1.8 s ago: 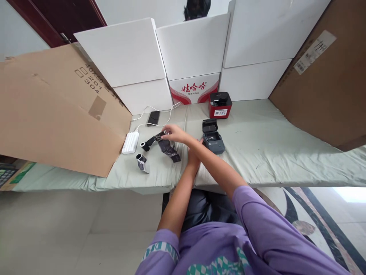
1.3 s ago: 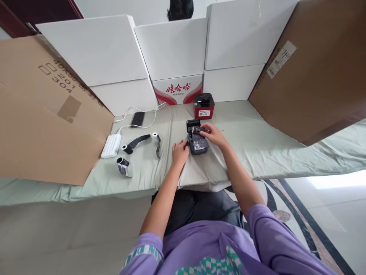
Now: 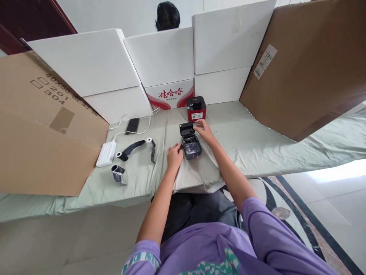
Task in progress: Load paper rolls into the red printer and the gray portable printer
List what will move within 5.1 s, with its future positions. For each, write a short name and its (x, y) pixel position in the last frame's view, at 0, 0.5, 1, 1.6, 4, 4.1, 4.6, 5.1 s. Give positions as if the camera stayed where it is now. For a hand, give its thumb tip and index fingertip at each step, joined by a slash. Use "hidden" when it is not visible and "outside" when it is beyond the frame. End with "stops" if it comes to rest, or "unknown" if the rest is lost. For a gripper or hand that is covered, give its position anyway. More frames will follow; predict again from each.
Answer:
gray portable printer: (191, 145) (191, 147) (191, 147) (190, 147) (228, 136) stops
red printer: (196, 109) (196, 109) (196, 109) (196, 109) (196, 109) (195, 109) (192, 125) (185, 141)
right hand: (192, 128)/(193, 123) (194, 138)/(192, 136) (194, 139)/(192, 130) (194, 140)/(190, 130) (201, 112)/(205, 107) (196, 113)/(200, 105) (194, 135)/(200, 123) (188, 152)/(195, 137)

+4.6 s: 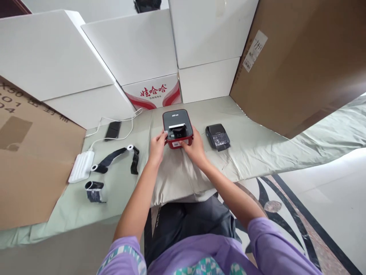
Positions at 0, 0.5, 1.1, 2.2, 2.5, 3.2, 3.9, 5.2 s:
red printer: (178, 128) (170, 147) stops
white paper roll with black strip: (133, 150) (133, 150) (133, 150) (133, 150) (133, 150) (136, 141) (172, 142) hidden
white paper roll with long dark strip: hidden hidden (170, 144) (105, 165) (117, 171) stops
left hand: (167, 132)/(169, 132) (158, 153)/(159, 149) (157, 151)/(156, 145) (110, 164)/(105, 157) (124, 169)/(121, 165) (138, 145)/(139, 135) (172, 143)/(176, 143) (164, 147)/(170, 144)
right hand: (180, 140)/(186, 125) (173, 161)/(181, 143) (189, 126)/(187, 128) (185, 129)/(185, 128) (185, 129)/(185, 128) (186, 130)/(185, 129) (185, 129)/(185, 128) (179, 136)/(179, 130)

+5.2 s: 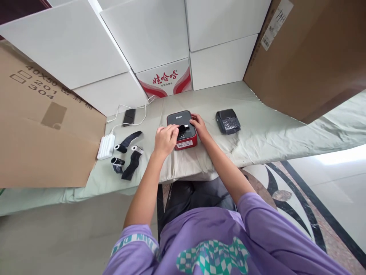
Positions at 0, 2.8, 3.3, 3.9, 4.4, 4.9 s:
gray portable printer: (228, 121) (201, 123) (180, 136) (180, 136) (181, 136) (180, 133)
red printer: (182, 130) (202, 91) stops
left hand: (177, 128)/(182, 127) (197, 135)/(198, 117) (178, 145)/(173, 132) stops

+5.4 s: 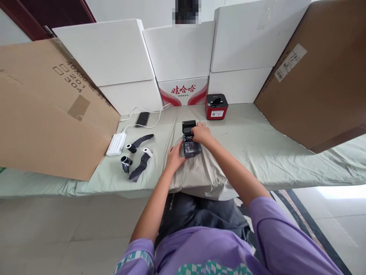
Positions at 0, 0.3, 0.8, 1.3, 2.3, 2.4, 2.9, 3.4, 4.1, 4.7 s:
paper roll with scuffed black strip: (191, 140) (191, 140) (189, 123) (149, 136) (155, 143) stops
black paper roll with long strip: (132, 147) (132, 147) (132, 147) (132, 147) (127, 125) (156, 117) (190, 136) (191, 139) hidden hidden
right hand: (194, 138)/(191, 135) (195, 139)/(192, 137) (191, 124)/(190, 119) (156, 138)/(148, 137) (135, 131)/(133, 125) (157, 123)/(159, 117) (194, 137)/(190, 132) (193, 137)/(190, 136) (193, 135)/(190, 131) (193, 139)/(190, 132)

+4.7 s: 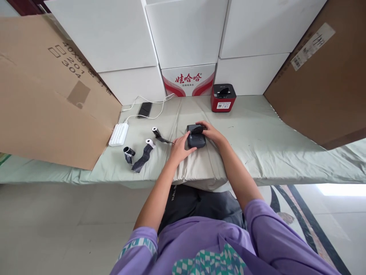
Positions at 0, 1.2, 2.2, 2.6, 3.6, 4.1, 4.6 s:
gray portable printer: (196, 137) (217, 129) (243, 131) stops
red printer: (223, 98) (223, 98) (223, 97) (214, 106) (198, 135) stops
left hand: (194, 148)/(190, 131) (217, 144)/(210, 127) (220, 94)/(219, 94) (204, 108)/(205, 105) (187, 136)/(189, 129) (187, 136)/(189, 129) (190, 128)/(194, 126)
right hand: (198, 131)/(195, 125) (213, 136)/(217, 124) unknown

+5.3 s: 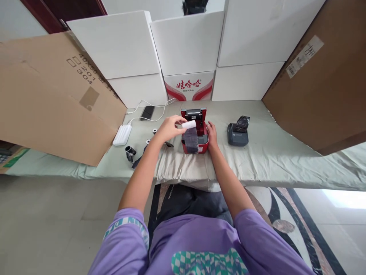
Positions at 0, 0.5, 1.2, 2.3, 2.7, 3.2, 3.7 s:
paper roll with scuffed black strip: (157, 134) (157, 134) (157, 134) (194, 132) (194, 135) hidden hidden
white paper roll with black strip: (189, 126) (162, 154) (164, 155) (164, 155) (164, 155) hidden hidden
left hand: (185, 131)/(188, 124) (162, 153)/(165, 148) (154, 135)/(155, 128) (196, 132)/(200, 133) (192, 116)/(193, 109) (188, 127)/(187, 138) (188, 132)/(186, 143)

